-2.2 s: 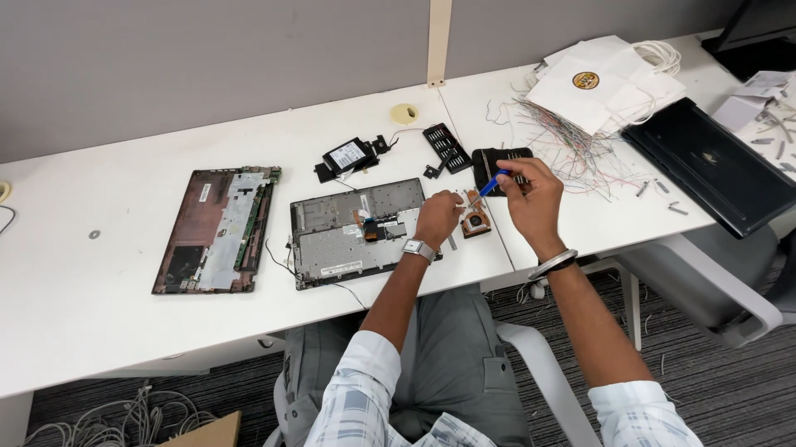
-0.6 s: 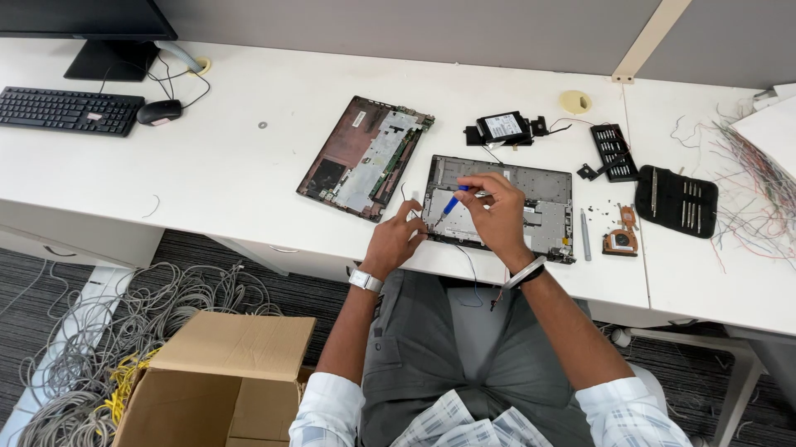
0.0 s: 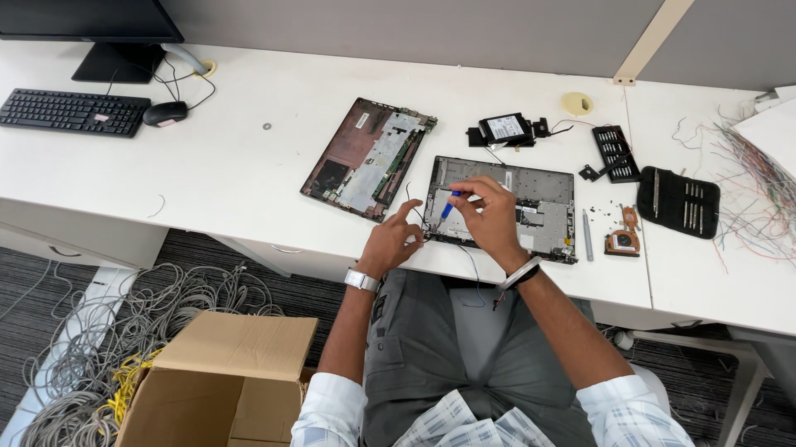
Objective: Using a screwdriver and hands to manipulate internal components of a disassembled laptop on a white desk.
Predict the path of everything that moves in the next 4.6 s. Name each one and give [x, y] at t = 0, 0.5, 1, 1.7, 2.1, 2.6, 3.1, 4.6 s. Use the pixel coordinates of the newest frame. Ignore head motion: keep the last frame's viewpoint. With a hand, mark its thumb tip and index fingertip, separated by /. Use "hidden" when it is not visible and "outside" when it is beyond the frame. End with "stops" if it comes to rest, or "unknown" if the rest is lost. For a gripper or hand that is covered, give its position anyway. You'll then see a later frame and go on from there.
left hand: [417, 245]/[416, 244] [417, 246]/[416, 244] [416, 246]/[415, 244] [440, 225]/[434, 204] [451, 204]/[444, 204] [443, 207]/[443, 196] [446, 214]/[445, 202] [448, 213]/[434, 201]
right hand: [450, 198]/[451, 186] [445, 199]/[446, 187] [446, 199]/[445, 187] [429, 206]/[432, 195] [441, 193]/[437, 186] [437, 199]/[427, 191] [445, 196]/[436, 188] [441, 203]/[438, 191]

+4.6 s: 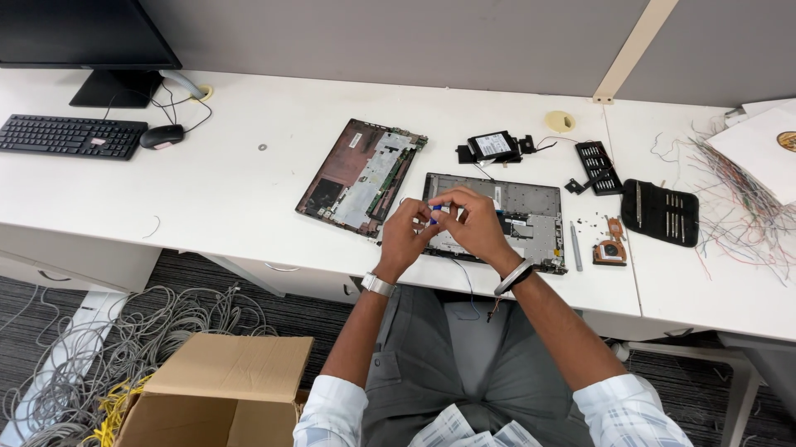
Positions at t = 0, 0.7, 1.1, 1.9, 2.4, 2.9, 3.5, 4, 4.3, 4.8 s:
blue-handled screwdriver: [434, 215] [437, 218] [438, 215] [442, 219] [443, 217] [441, 218] [458, 213] [576, 215] [628, 228] [652, 231]
left hand: [442, 225]/[428, 213] [448, 233]/[437, 219] [441, 232]/[440, 220] [443, 233]/[437, 224] [441, 230]/[435, 221] [439, 237]/[435, 216] [434, 224]/[434, 213] [532, 245]/[533, 226] [576, 244]/[576, 240] [571, 235]/[578, 231]
right hand: [435, 215]/[431, 204] [433, 218]/[433, 208] [435, 219]/[439, 206] [432, 225]/[436, 205] [435, 223]/[441, 211] [439, 222]/[434, 210] [460, 213]/[456, 202] [585, 212]/[586, 201] [640, 225]/[642, 218] [665, 229]/[668, 223]

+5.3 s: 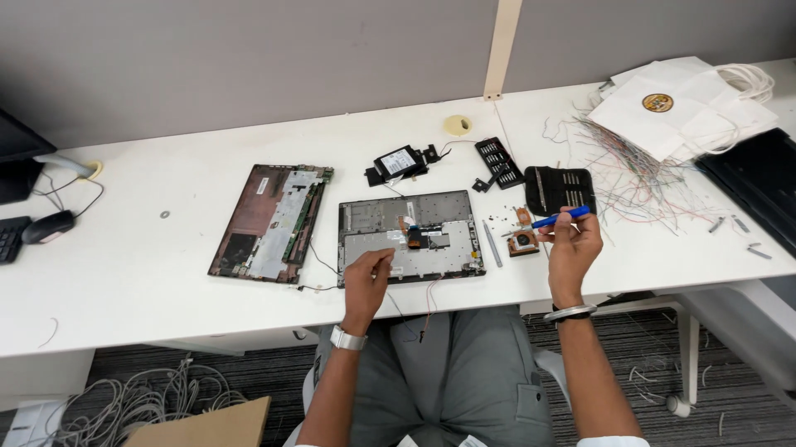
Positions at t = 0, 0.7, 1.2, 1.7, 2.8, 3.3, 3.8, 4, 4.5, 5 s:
blue-handled screwdriver: [547, 221] [393, 252] [371, 248] [354, 254] [329, 249] [333, 254] [335, 253] [332, 254] stops
left hand: [389, 258]/[392, 249] [332, 275]/[333, 269] [337, 271]/[331, 263] [340, 278]/[337, 269] [341, 258]/[333, 250] [342, 265]/[338, 256] [337, 267]/[330, 255] [334, 275]/[335, 266] [335, 284]/[332, 275] [336, 283]/[333, 272]
right hand: [563, 212]/[561, 211] [398, 243]/[397, 241] [376, 238]/[376, 236] [354, 247]/[358, 243] [325, 253]/[311, 244] [327, 253]/[314, 239] [326, 253]/[324, 242] stops

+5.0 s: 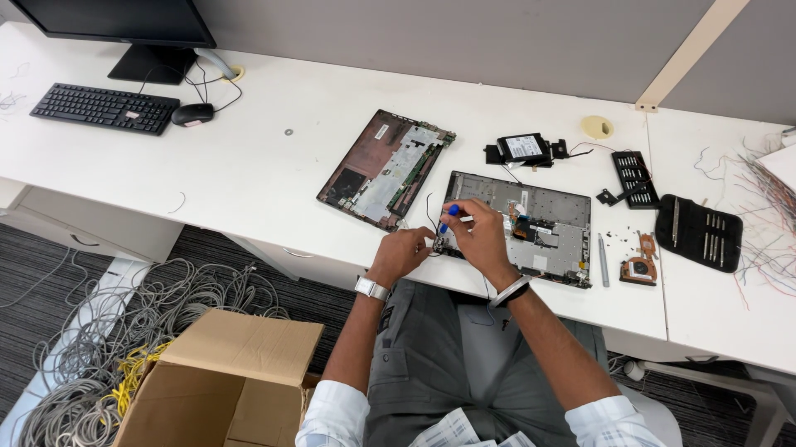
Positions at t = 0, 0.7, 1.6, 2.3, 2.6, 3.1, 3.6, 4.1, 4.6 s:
left hand: [430, 250]/[431, 238] [431, 250]/[432, 239] [444, 229]/[443, 220] [442, 221]/[443, 208] [447, 224]/[439, 214] [450, 224]/[440, 217] [447, 225]/[439, 217] stops

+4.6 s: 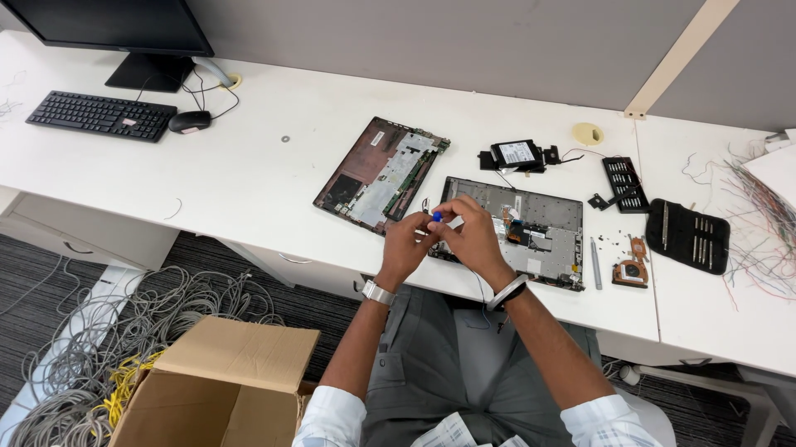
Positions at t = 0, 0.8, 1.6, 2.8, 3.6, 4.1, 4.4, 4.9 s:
blue-handled screwdriver: [437, 220] [436, 224] [436, 223] [476, 226] [488, 227] [488, 218] stops
left hand: [439, 233]/[435, 223] [440, 234]/[436, 225] [444, 240]/[435, 223] [435, 259]/[433, 259] [438, 251]/[444, 238] stops
right hand: [430, 224]/[434, 212] [438, 223]/[425, 212] [431, 223]/[432, 213] [480, 210]/[483, 203] [488, 211]/[494, 206] [494, 207]/[495, 204] [496, 206]/[494, 207] [489, 208]/[491, 211]

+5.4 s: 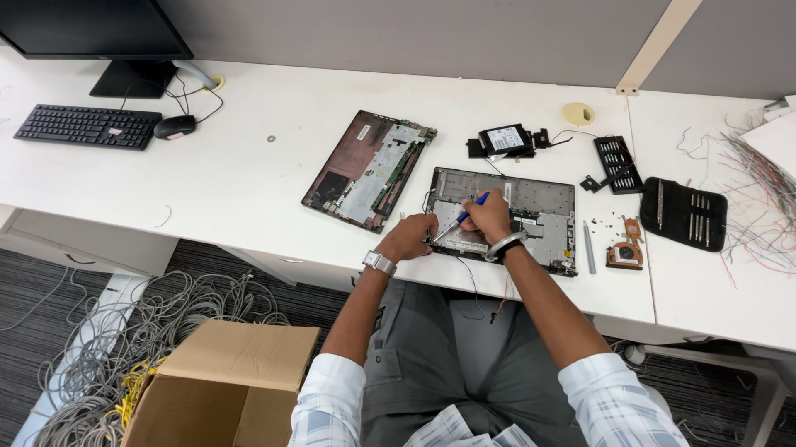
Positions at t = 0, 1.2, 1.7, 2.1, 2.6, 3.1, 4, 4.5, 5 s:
blue-handled screwdriver: [465, 214] [465, 214] [460, 212] [447, 195] [462, 204] [471, 216] stops
left hand: [431, 254]/[432, 233] [429, 252]/[432, 231] [428, 255]/[438, 237] [427, 254]/[436, 238] [430, 253]/[434, 233] [430, 250]/[432, 235] [429, 252]/[431, 233] [428, 250]/[430, 241] [424, 254]/[430, 251]
right hand: [465, 200]/[480, 196] [469, 200]/[480, 192] [462, 196]/[475, 186] [441, 193]/[453, 182] [457, 193]/[470, 184] [476, 203]/[483, 202] stops

